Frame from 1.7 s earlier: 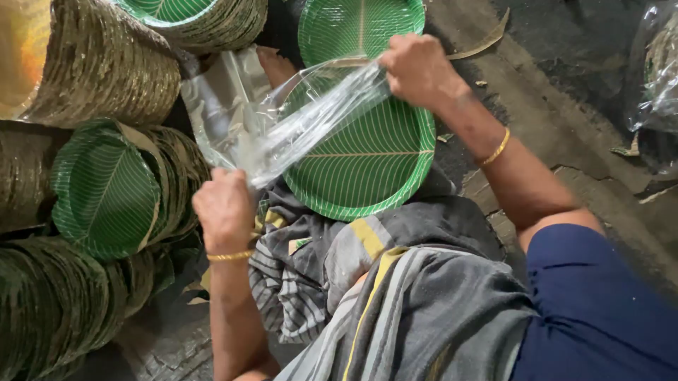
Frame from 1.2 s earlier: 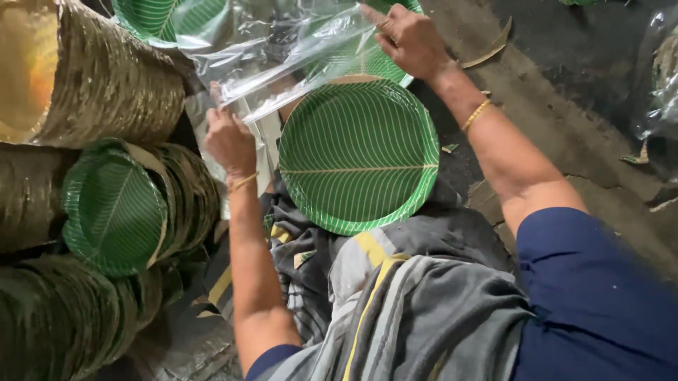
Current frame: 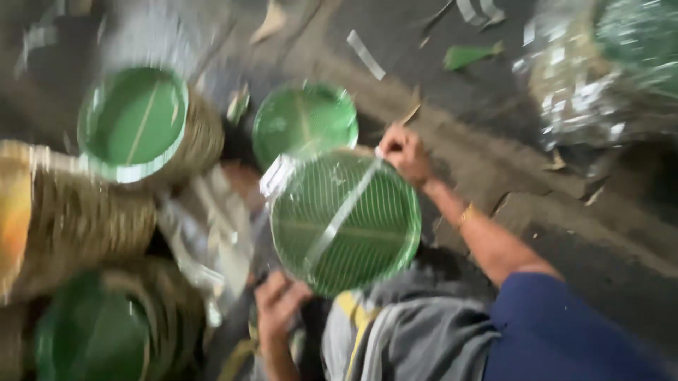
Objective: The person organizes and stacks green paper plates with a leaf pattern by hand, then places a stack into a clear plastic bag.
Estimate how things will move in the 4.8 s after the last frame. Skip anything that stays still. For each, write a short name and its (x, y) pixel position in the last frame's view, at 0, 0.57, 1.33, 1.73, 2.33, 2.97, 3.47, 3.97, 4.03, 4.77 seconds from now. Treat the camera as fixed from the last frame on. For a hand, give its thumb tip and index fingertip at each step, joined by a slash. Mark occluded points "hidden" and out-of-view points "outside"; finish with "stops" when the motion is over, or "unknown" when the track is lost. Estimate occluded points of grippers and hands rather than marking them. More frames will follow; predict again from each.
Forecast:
clear plastic bag: (337, 217) (324, 173) (416, 118) hidden hidden outside outside outside outside hidden
stack of green leaf-pattern plates: (345, 222) (329, 177) (411, 111) hidden hidden outside outside outside outside hidden
stack of green leaf-pattern plates: hidden hidden hidden hidden hidden hidden hidden hidden (229, 265) (226, 287)
left hand: (303, 287)/(296, 291) (207, 213)/(205, 237) unknown
right hand: (385, 153)/(386, 154) (420, 101)/(419, 103) (504, 146)/(485, 125) (673, 91)/(658, 96) (304, 276)/(297, 247) (310, 266)/(303, 257) (313, 285)/(301, 274) (302, 268)/(293, 274) (301, 265)/(290, 268) (291, 234)/(282, 217)

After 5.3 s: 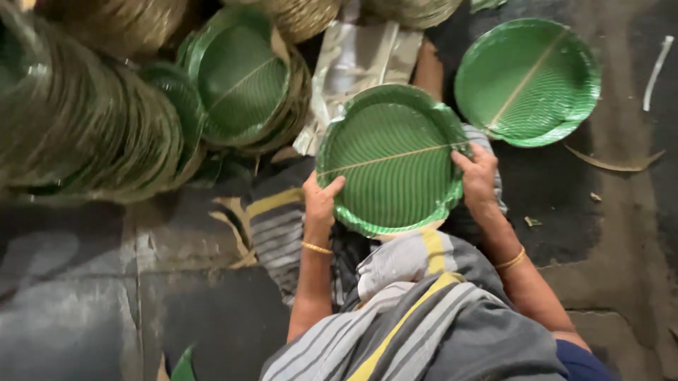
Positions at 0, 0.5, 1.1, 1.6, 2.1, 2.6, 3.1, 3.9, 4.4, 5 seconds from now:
stack of green leaf-pattern plates: (392, 160) (399, 79) (399, 79) (399, 79) (399, 79) (399, 79) (399, 79) (426, 118) (443, 141) (501, 159)
green leaf-pattern plate: outside outside outside outside outside (659, 112) (625, 149) hidden hidden hidden
green leaf-pattern plate: hidden hidden hidden hidden outside (480, 143) (601, 128) (482, 164) (518, 135) hidden
left hand: (343, 178)/(336, 164) (338, 83)/(298, 60) outside (395, 2)/outside outside (444, 170)/(460, 162) (437, 212)/(447, 209) unknown
right hand: (453, 152)/(452, 140) (438, 130)/(446, 108) (436, 136)/(428, 121) (429, 142)/(427, 127) (441, 136)/(434, 125) (497, 155)/(514, 90) (669, 180)/outside (530, 208)/(533, 177) (491, 187)/(502, 136) (527, 187)/(568, 125)

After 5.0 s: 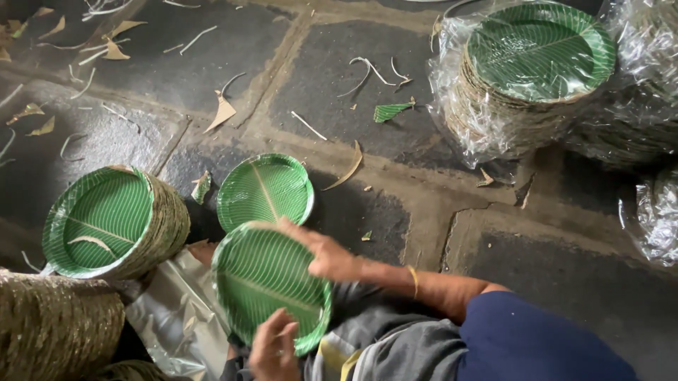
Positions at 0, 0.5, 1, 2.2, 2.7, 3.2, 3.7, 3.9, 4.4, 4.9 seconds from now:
stack of green leaf-pattern plates: (271, 288) (267, 267) (254, 299) (215, 320) (214, 306) (221, 298) (222, 288) (218, 301) (210, 308) (212, 302)
green leaf-pattern plate with brown edge: (97, 222) (97, 222) (97, 222) (97, 222) (74, 201) (241, 191) (251, 183) stops
small bunch of green leaf-pattern plates: hidden hidden hidden hidden hidden (92, 198) (92, 198) (92, 198) (100, 211) outside
left hand: (288, 323)/(279, 311) (248, 304)/(238, 295) (248, 316)/(245, 313) (147, 243)/(136, 234) (97, 235)/(98, 239) (280, 234)/(279, 232) (185, 235)/(171, 223) (171, 229)/(153, 219) (160, 236)/(158, 232) outside
right hand: (313, 270)/(283, 222) (330, 248)/(311, 233) (322, 285)/(304, 255) (309, 299)/(284, 291) (306, 299)/(283, 290) (301, 305)/(283, 296) stops

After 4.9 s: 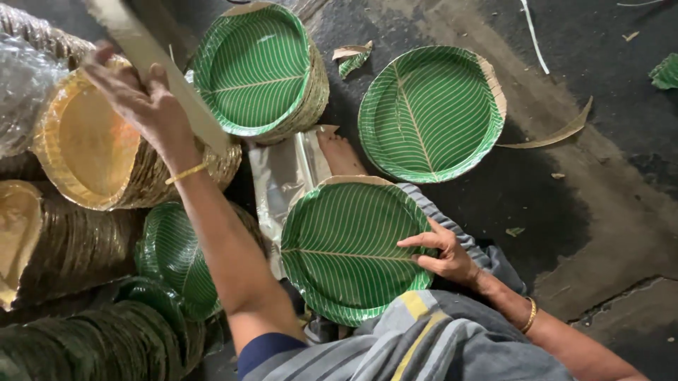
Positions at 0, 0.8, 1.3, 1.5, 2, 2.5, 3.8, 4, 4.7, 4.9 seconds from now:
stack of green leaf-pattern plates: (357, 251) (360, 251) (363, 250) (362, 251) (362, 249) (364, 246) (439, 260) (441, 184) (359, 260) (318, 271)
small bunch of green leaf-pattern plates: (159, 69) (234, 60) (155, 57) (203, 46) (250, 65) (222, 47) (361, 230) (289, 318) (288, 336) (280, 365)
left hand: (150, 76)/(93, 58) (237, 95)/(224, 87) (159, 77)/(129, 55) (245, 91)/(244, 93) (272, 124)/(270, 122) (226, 88)/(225, 95) (360, 276)/(360, 265) (340, 324)/(335, 317) (336, 339)/(327, 337) (339, 337)/(329, 322)
right hand: (419, 260)/(402, 244) (421, 260)/(405, 243) (424, 261)/(407, 244) (423, 261)/(407, 245) (423, 260)/(407, 244) (421, 255)/(409, 238) (475, 207)/(468, 198) (496, 199)/(492, 177) (368, 262)/(361, 249) (332, 296)/(320, 283)

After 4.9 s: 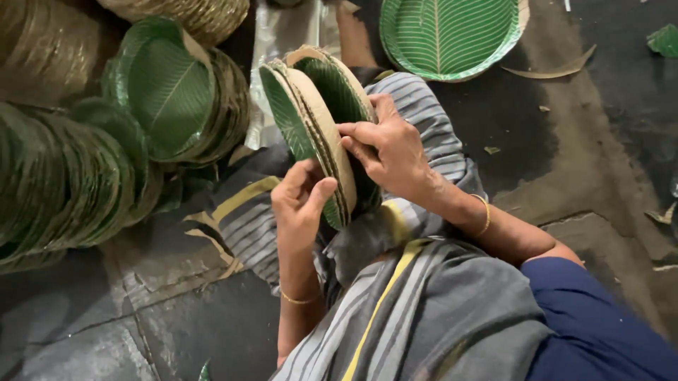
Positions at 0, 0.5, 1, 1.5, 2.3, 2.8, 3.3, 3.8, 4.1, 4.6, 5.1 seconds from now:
stack of green leaf-pattern plates: (341, 111) (335, 113) (335, 109) (344, 106) (352, 101) (371, 91) (344, 121) (410, 112) (440, 105) (459, 121) (440, 140)
small bunch of green leaf-pattern plates: (307, 138) (304, 135) (301, 132) (307, 134) (312, 128) (274, 152) (309, 136) hidden hidden hidden hidden
left hand: (337, 184)/(331, 168) (317, 177)/(311, 163) (332, 184)/(320, 166) (324, 180)/(321, 164) (341, 176)/(333, 165) (281, 195)/(270, 178) (344, 179)/(333, 162) (353, 154)/(344, 132) (355, 99)/(338, 89) (391, 135)/(381, 122) (383, 108)/(379, 111)
right hand: (346, 141)/(339, 124) (328, 188)/(336, 122) (334, 155)/(334, 120) (337, 171)/(341, 116) (344, 160)/(346, 116) (360, 153)/(358, 112) (355, 166)/(345, 98) (466, 125)/(476, 78) (502, 136)/(498, 97) (453, 134)/(490, 72) (379, 174)/(389, 113)

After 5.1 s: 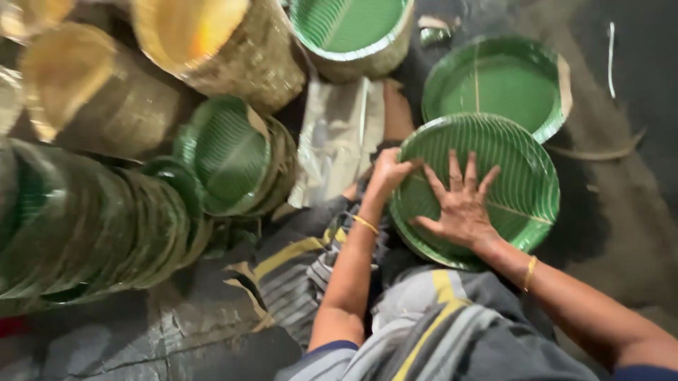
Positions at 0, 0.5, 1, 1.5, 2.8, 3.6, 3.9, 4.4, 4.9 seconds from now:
stack of green leaf-pattern plates: (475, 193) (484, 186) (472, 205) (452, 174) (458, 186) (449, 173) stops
clear plastic bag: (339, 138) (339, 138) (339, 138) (339, 138) (331, 127) (349, 164) (427, 179) (447, 159) (396, 199)
left hand: (418, 157)/(414, 159) (413, 169)/(409, 166) (383, 148)/(387, 156) (329, 152)/(308, 136) (364, 140)/(366, 137) (373, 124)/(370, 126) (449, 177)/(435, 159) (450, 186)/(432, 151) (443, 180)/(430, 166)
right hand: (412, 220)/(424, 163) (417, 195)/(436, 147) (404, 225)/(418, 167) (403, 228)/(415, 171) (406, 217)/(419, 160) (418, 180)/(416, 149) (461, 147)/(447, 143) (459, 148)/(456, 152) (440, 162)/(443, 165)

